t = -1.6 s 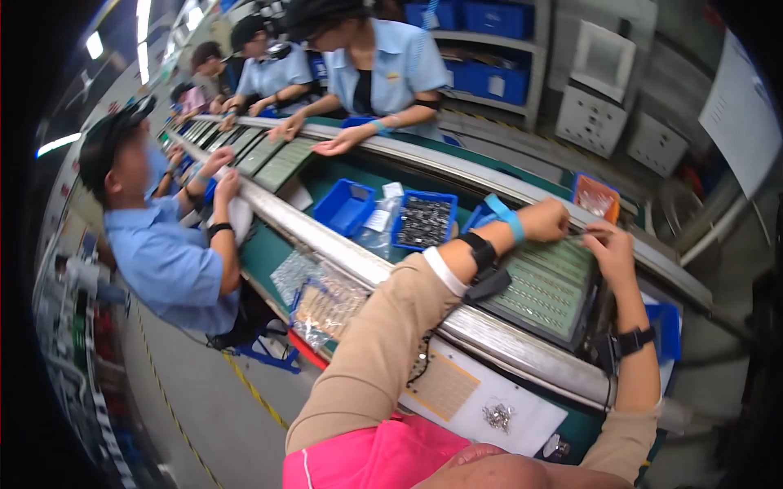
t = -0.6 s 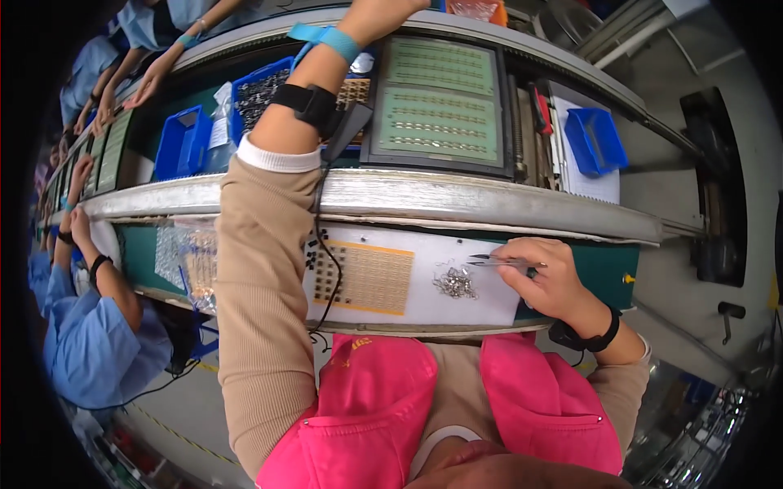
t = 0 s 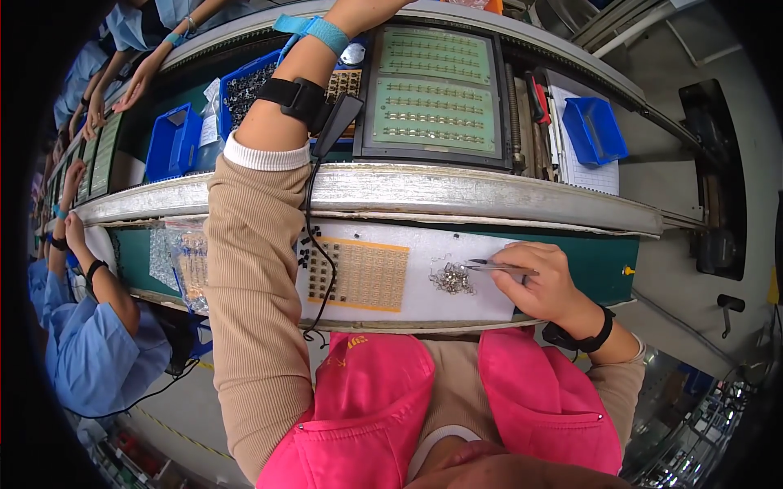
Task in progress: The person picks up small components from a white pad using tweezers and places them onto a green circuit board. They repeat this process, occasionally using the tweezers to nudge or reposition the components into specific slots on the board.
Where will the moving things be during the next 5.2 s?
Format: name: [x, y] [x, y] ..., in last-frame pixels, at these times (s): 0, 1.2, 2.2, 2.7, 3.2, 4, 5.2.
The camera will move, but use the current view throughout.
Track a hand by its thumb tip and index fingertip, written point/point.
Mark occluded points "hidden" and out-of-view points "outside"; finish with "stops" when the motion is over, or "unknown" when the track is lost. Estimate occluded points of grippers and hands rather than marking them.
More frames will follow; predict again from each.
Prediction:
metal tweezers: [499, 267] [505, 263] [460, 11] [460, 16] [461, 15] [463, 13] [486, 10]
left hand: outside outside/[413, 3] [411, 34]/[414, 30] [415, 38]/[417, 35] [417, 35]/[411, 35] [420, 32]/[413, 35] [429, 33]/[427, 30]
right hand: [497, 275]/[497, 264] [512, 268]/[509, 262] [453, 12]/[455, 12] [454, 19]/[455, 18] unknown

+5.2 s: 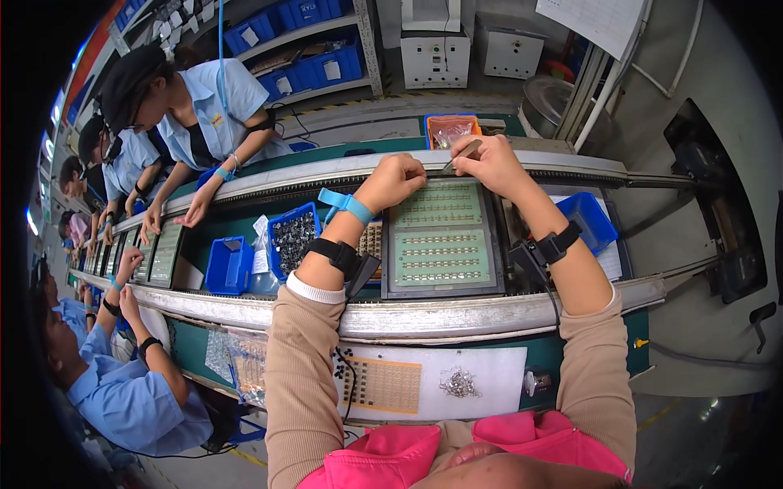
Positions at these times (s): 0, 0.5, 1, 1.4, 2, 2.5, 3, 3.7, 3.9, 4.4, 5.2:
left hand: [424, 183]/[423, 179] [437, 183]/[438, 180] [436, 186]/[438, 183] [430, 189]/[432, 187] [414, 191]/[416, 186] [421, 189]/[423, 181] [423, 177]/[423, 173] [422, 160]/[422, 163] [423, 161]/[423, 164] [423, 165]/[416, 172] [423, 172]/[421, 174]

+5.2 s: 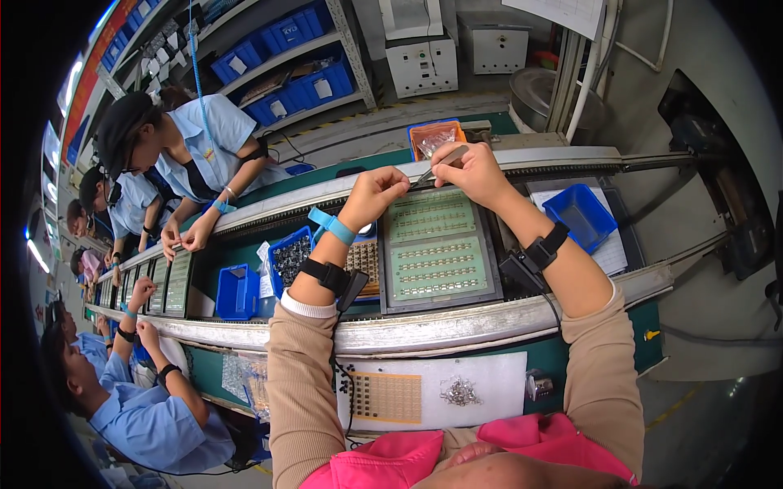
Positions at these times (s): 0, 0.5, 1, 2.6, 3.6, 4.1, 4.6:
left hand: [408, 185]/[407, 187] [421, 201]/[419, 198] stops
right hand: [436, 170]/[434, 169] [438, 176]/[438, 172] [434, 186]/[432, 181] [436, 188]/[432, 184] unknown

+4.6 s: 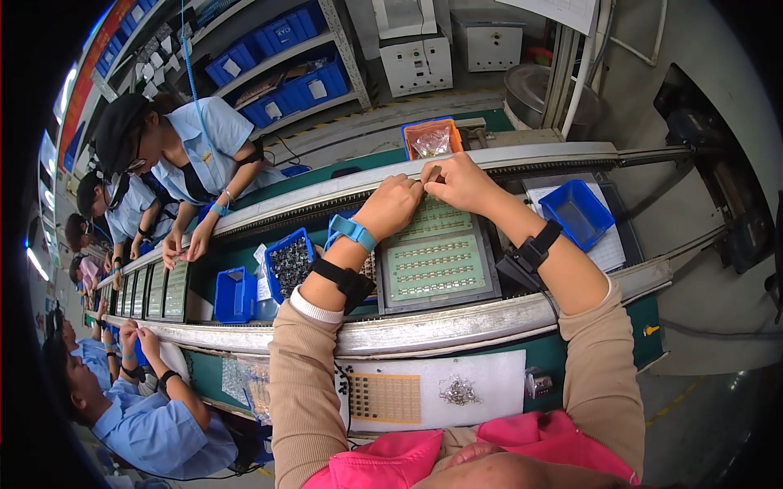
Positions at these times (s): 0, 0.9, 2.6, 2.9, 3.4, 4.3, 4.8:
left hand: [418, 199]/[416, 195] [398, 206]/[402, 202] [406, 186]/[404, 181] [414, 194]/[413, 191] [416, 195]/[415, 192] [412, 199]/[412, 194] [405, 196]/[408, 192]
right hand: [430, 187]/[427, 183] [423, 189]/[424, 188] [430, 167]/[429, 165] [432, 170]/[432, 168] [429, 177]/[430, 175] [427, 183]/[427, 182] [433, 173]/[434, 173]

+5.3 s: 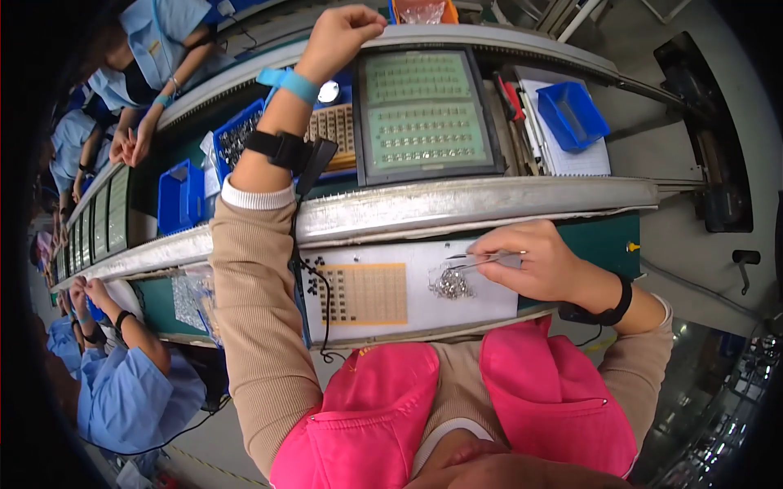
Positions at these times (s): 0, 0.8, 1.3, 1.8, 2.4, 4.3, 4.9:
metal tweezers: [485, 258] [482, 283] [515, 253] [441, 22] [453, 38] [442, 46] [442, 44]
left hand: [380, 29]/[383, 26] [362, 38]/[362, 41] [358, 40]/[362, 36] [384, 47]/[397, 50] [382, 51]/[383, 53] [383, 62]/[385, 66] [389, 64]/[390, 67]
right hand: [486, 265]/[481, 252] [487, 288]/[483, 283] [514, 259]/[507, 254] [456, 21]/[447, 16] [452, 39]/[447, 37] [439, 48]/[441, 49] [438, 48]/[431, 46]

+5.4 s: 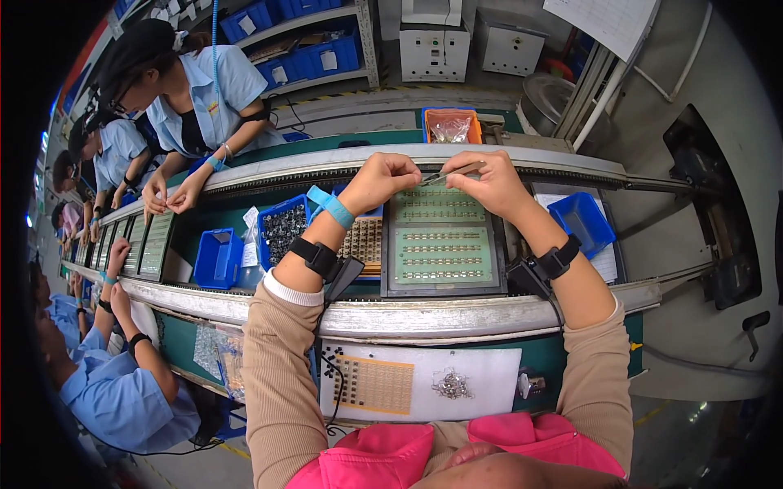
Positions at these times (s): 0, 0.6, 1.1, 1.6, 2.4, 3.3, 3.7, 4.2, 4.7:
metal tweezers: [453, 174] [452, 172] [447, 177] [446, 178] [461, 172] [458, 180] [456, 180] [456, 177] [465, 157]
right hand: [451, 178]/[447, 175] [450, 179]/[446, 177] [448, 181]/[442, 179] [446, 184]/[442, 181] [458, 175]/[455, 173] [457, 187]/[452, 188] [454, 186]/[447, 182] [454, 185]/[449, 181] [463, 162]/[460, 156]

